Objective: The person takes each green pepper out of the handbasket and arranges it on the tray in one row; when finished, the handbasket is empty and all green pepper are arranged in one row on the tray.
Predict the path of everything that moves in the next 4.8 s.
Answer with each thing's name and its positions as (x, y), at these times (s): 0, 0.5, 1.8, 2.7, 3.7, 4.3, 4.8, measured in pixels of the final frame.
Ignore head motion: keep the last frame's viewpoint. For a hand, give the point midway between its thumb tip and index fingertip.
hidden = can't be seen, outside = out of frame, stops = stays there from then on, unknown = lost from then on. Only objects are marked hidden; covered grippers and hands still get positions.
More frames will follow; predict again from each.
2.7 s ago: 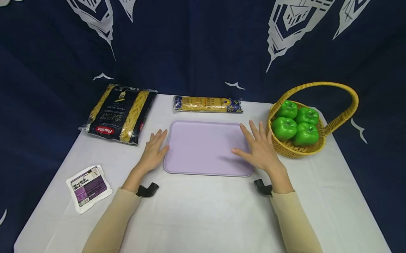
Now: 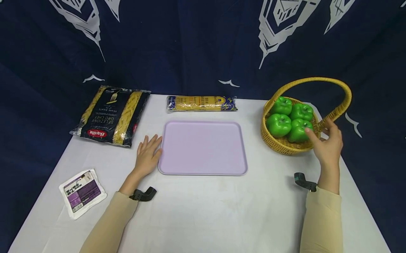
green bell pepper: (300, 131) (300, 131) (301, 130) (308, 128) (242, 133) (192, 130) (172, 135)
right hand: (323, 123) (318, 125) (310, 128) (319, 127) (252, 132) (200, 130) (179, 133)

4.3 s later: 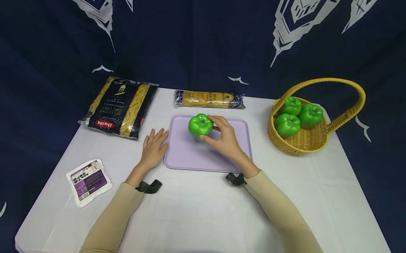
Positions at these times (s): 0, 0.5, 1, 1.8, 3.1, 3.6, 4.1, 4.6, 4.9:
green bell pepper: (200, 126) (179, 130) (174, 132) stops
right hand: (209, 126) (187, 129) (183, 129) (213, 129) (308, 121) (306, 120) (303, 121) (300, 120) (299, 121)

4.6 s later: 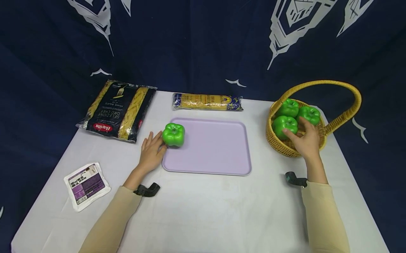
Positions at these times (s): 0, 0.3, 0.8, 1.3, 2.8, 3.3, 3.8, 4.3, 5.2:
green bell pepper: (285, 127) (285, 127) (285, 126) (288, 127) (229, 131) (204, 133) (198, 135) stops
right hand: (297, 122) (297, 122) (295, 123) (300, 123) (236, 128) (211, 130) (204, 132) (203, 135) (206, 137)

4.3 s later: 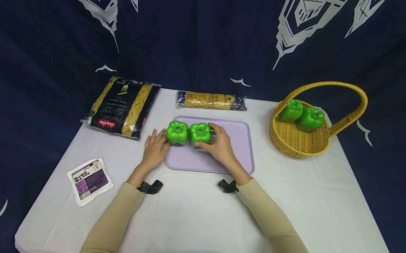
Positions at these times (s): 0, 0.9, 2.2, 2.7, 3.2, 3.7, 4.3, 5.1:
right hand: (207, 133) (210, 135) (308, 118) (331, 107) (328, 108) (326, 107) (323, 110) (322, 114)

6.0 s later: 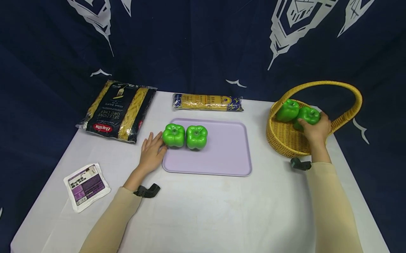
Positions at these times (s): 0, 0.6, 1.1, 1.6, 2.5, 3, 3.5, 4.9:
green bell pepper: (307, 118) (310, 122) (314, 122) (288, 122) (223, 133) (221, 135) stops
right hand: (317, 115) (321, 118) (326, 120) (296, 121) (231, 132) (228, 134) (226, 137) (245, 135)

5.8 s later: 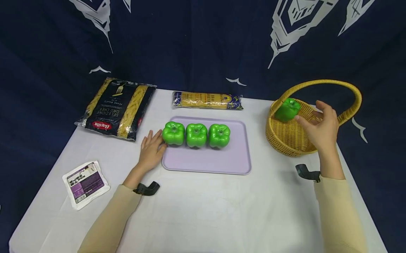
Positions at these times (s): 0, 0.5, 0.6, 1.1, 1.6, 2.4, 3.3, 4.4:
green bell pepper: (287, 110) (287, 110) (287, 110) (287, 110) (287, 110) (287, 110) (288, 111) (293, 123)
right hand: (312, 109) (311, 102) (310, 102) (305, 104) (301, 106) (298, 108) (301, 110) (305, 126)

